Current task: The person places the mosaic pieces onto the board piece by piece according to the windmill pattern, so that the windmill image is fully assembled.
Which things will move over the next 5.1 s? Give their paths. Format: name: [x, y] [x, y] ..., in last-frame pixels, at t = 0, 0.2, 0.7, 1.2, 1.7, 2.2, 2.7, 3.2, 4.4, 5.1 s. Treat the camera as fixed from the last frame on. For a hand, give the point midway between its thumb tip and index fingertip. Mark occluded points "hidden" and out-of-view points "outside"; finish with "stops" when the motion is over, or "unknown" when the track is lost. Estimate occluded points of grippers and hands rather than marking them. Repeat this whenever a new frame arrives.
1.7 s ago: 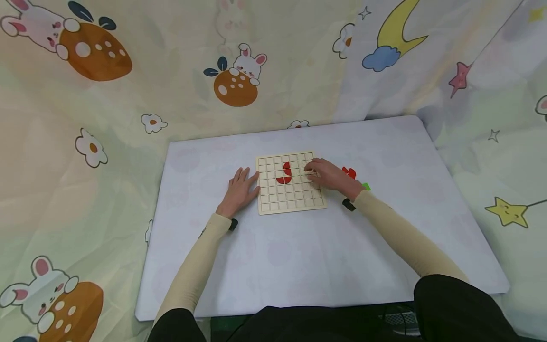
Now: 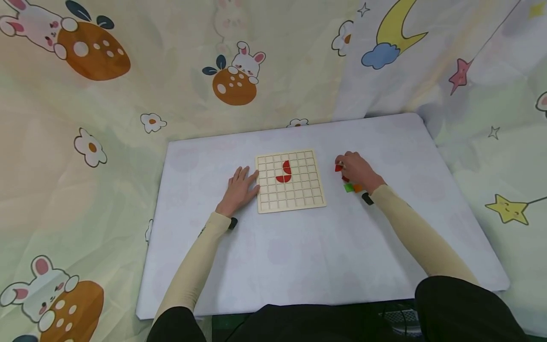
red quarter-circle mosaic piece: [338, 168] [338, 168] [338, 168] [337, 168] [335, 167] [323, 168] [309, 172] [301, 176] [297, 176] [296, 176]
right hand: [344, 168] [343, 168] [339, 169] [337, 169] [336, 168] [323, 172] [309, 176] [301, 179] [296, 179] [296, 179]

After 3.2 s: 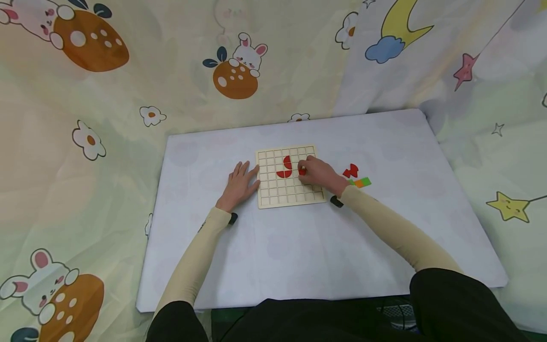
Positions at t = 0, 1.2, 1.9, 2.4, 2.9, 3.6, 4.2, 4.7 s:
right hand: [302, 175] [297, 175] [297, 174] [299, 174] [318, 170] [348, 171] [348, 176] [344, 179]

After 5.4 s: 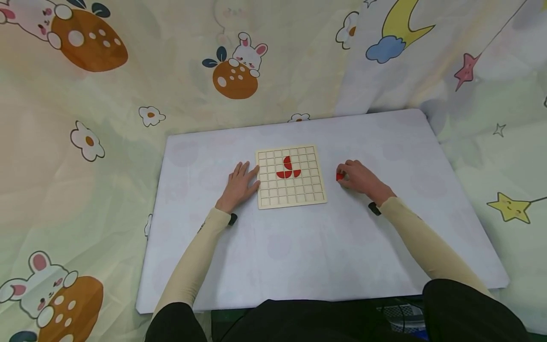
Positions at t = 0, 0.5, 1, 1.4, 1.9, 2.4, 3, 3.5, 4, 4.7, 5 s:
right hand: [343, 179] [339, 178] [324, 170] [300, 173] [299, 174] [298, 175] [298, 175] [300, 173] [298, 174] stops

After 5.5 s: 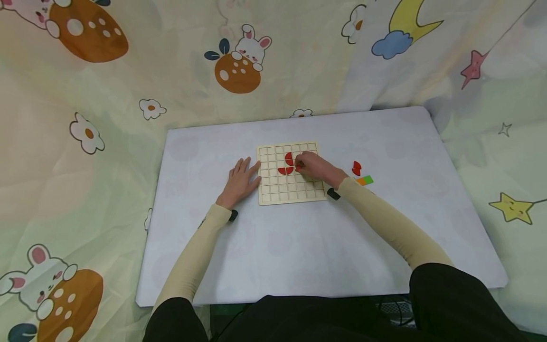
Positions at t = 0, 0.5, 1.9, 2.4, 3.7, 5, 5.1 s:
red quarter-circle mosaic piece: [357, 164] [357, 164] [358, 162] [355, 162] [302, 176] stops
right hand: [299, 169] [300, 170] [360, 164] [357, 165] [301, 176] [325, 168] [332, 167]

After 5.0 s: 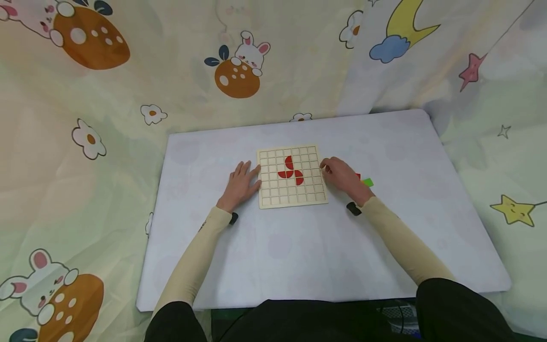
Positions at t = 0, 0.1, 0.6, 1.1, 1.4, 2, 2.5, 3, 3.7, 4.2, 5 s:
red quarter-circle mosaic piece: hidden hidden [337, 174] [329, 170] [310, 166] [298, 164] stops
right hand: [324, 171] [331, 170] [340, 176] [332, 172] [312, 168] [300, 166] stops

